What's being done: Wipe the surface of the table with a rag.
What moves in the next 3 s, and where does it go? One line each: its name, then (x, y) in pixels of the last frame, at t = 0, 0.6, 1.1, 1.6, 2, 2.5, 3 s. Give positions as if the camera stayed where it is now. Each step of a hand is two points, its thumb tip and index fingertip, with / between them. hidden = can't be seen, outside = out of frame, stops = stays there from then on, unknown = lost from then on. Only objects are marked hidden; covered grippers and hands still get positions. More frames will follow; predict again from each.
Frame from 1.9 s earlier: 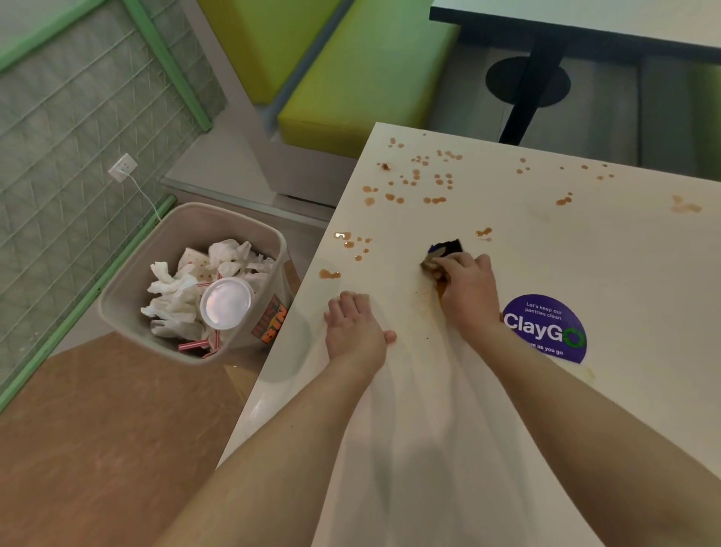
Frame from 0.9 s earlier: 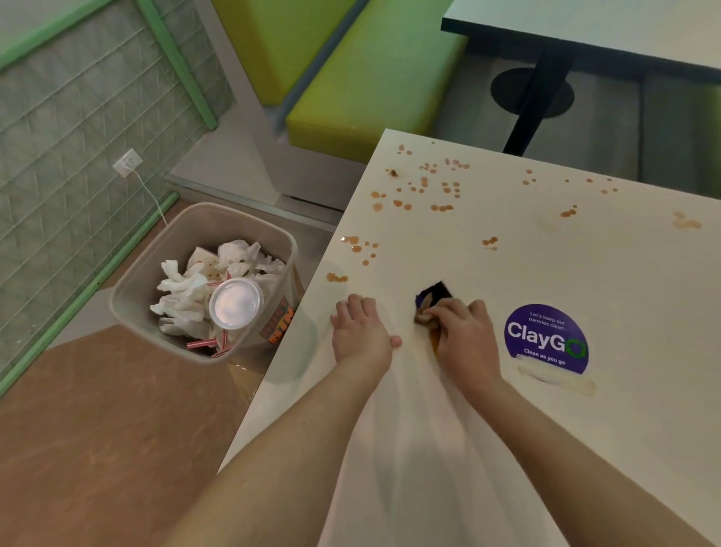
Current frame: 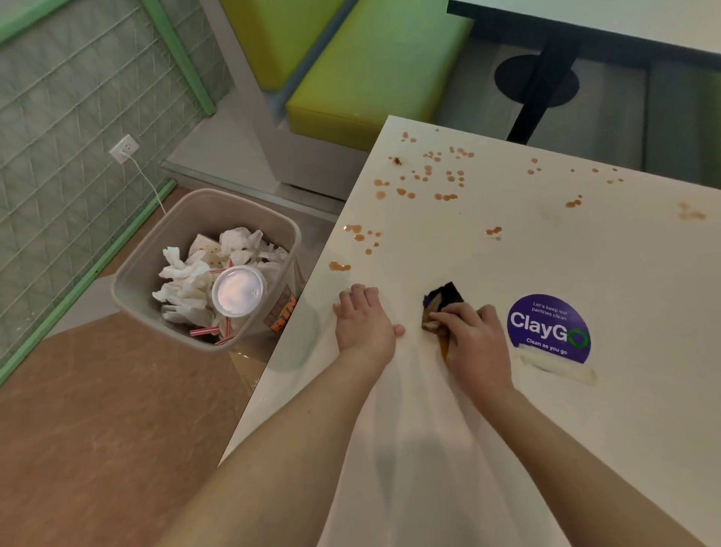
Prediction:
round orange, tan and black rag: (453, 320) (453, 281) (455, 282) (461, 301) (469, 325) (462, 309) (452, 287)
left hand: (398, 318)/(365, 281) (399, 319)/(366, 282) (399, 317)/(365, 281) (399, 318)/(364, 282) (399, 318)/(364, 285) (379, 314)/(366, 288) (362, 206)/(355, 214)
right hand: (449, 327)/(439, 317) (452, 290)/(438, 280) (453, 287)/(439, 274) (453, 304)/(440, 295) (462, 333)/(454, 318) (456, 314)/(446, 294) (435, 282)/(436, 272)

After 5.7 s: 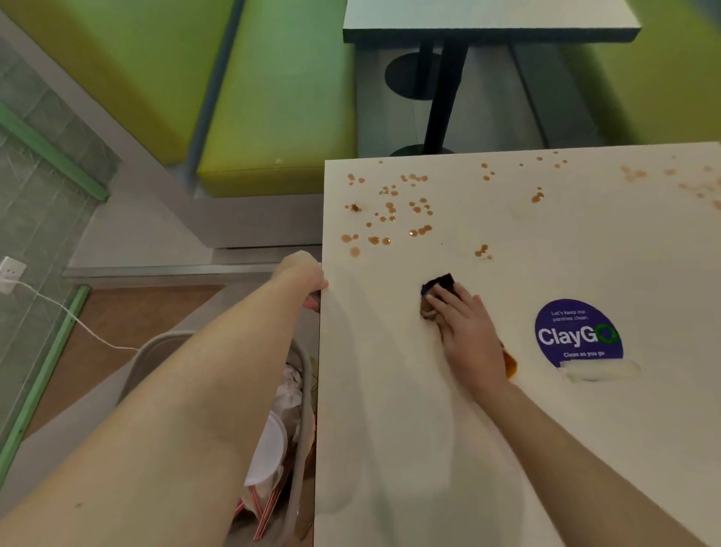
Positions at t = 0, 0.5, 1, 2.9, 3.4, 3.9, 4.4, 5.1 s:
round orange, tan and black rag: (460, 320) (484, 327) (531, 273) (457, 301) (449, 296) (442, 291) (444, 210) (430, 234)
left hand: (320, 274)/(322, 281) (320, 292)/(324, 309) (328, 284)/(313, 280) unknown
right hand: (446, 317)/(433, 295) (461, 326)/(450, 297) (518, 263)/(514, 251) (419, 317)/(407, 288) unknown

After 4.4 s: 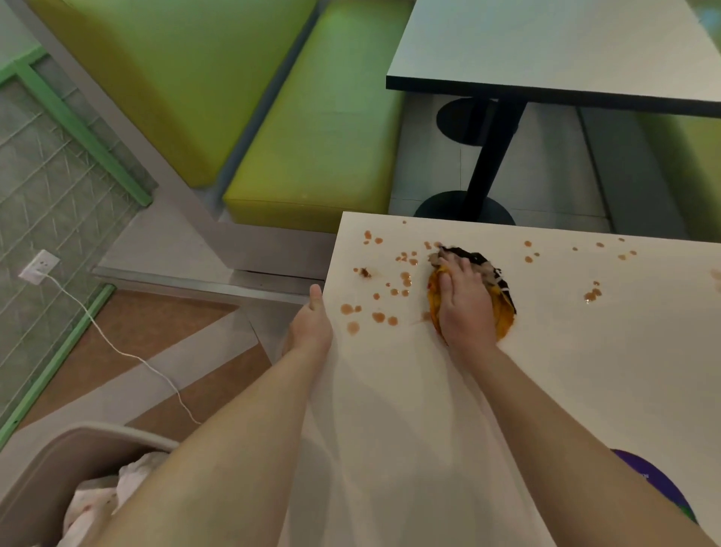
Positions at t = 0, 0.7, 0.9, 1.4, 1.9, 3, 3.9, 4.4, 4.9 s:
round orange, tan and black rag: (470, 295) (447, 325) (457, 313) (483, 278) (439, 264) (398, 276) (402, 290) (422, 295) (399, 322)
left hand: (311, 284)/(325, 304) (310, 289)/(318, 319) (309, 289)/(319, 321) (308, 293)/(317, 315) (309, 291)/(318, 316) (309, 290)/(318, 311) (309, 292)/(314, 314) (309, 290)/(321, 314) (310, 287)/(323, 320)
right hand: (446, 271)/(444, 252) (417, 319)/(409, 288) (422, 297)/(426, 270) (461, 251)/(462, 234) (412, 253)/(403, 234) (370, 266)/(357, 255) (373, 285)/(356, 276) (396, 279)/(377, 271) (368, 318)/(352, 302)

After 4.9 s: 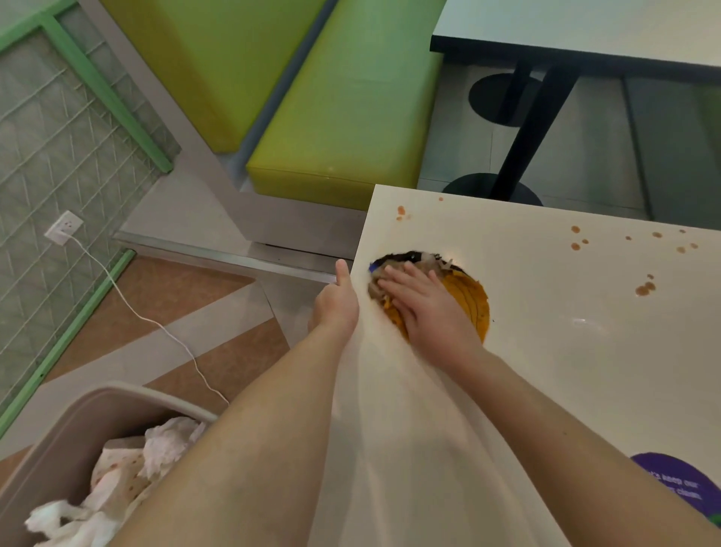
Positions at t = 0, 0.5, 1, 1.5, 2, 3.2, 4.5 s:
round orange, tan and black rag: (431, 302) (449, 302) (442, 279) (436, 250) (431, 224) (455, 244) (648, 364)
left hand: (338, 260)/(348, 295) (341, 261)/(353, 296) (340, 260)/(353, 299) (334, 259)/(345, 297) (337, 258)/(346, 299) (335, 261)/(341, 296) (527, 299)/(544, 276)
right hand: (399, 296)/(382, 278) (408, 292)/(399, 272) (401, 268)/(391, 246) (399, 239)/(392, 218) (392, 217)/(389, 198) (413, 231)/(423, 204) (603, 351)/(581, 324)

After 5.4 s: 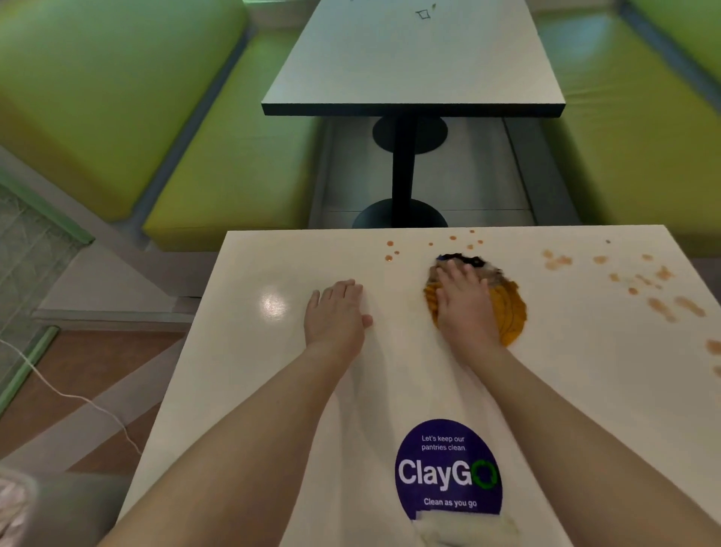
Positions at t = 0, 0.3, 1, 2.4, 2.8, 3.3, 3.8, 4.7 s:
round orange, tan and black rag: (475, 302) (484, 301) (512, 265) (443, 260) (429, 269) (446, 291) (452, 349) (511, 454)
left hand: (365, 306)/(355, 276) (369, 306)/(358, 276) (368, 285)/(352, 254) (369, 284)/(352, 253) (370, 282)/(352, 251) (366, 283)/(350, 254) (370, 281)/(364, 265) (386, 398)/(399, 386)
right hand: (441, 284)/(439, 264) (449, 289)/(443, 268) (494, 236)/(487, 226) (411, 250)/(404, 230) (397, 260)/(395, 236) (411, 285)/(410, 258) (415, 342)/(410, 311) (465, 426)/(476, 385)

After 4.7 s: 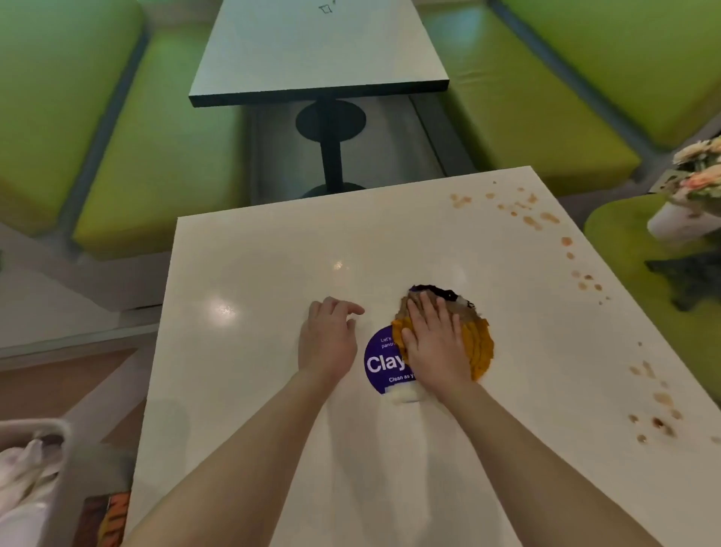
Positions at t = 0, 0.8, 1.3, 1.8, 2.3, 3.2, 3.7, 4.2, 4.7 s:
round orange, tan and black rag: (444, 335) (567, 443) (621, 520) outside (688, 458) (715, 507) (719, 501) (690, 459) (689, 459)
left hand: (348, 318)/(357, 308) (426, 384)/(427, 365) (422, 394)/(424, 374) (574, 420)/(567, 397) (569, 401)/(565, 376) stops
right hand: (409, 323)/(414, 296) (536, 425)/(530, 385) (579, 499)/(565, 458) outside (663, 451)/(640, 418) (687, 482)/(666, 460) (694, 476)/(666, 453) (666, 436)/(642, 418) (663, 436)/(634, 417)

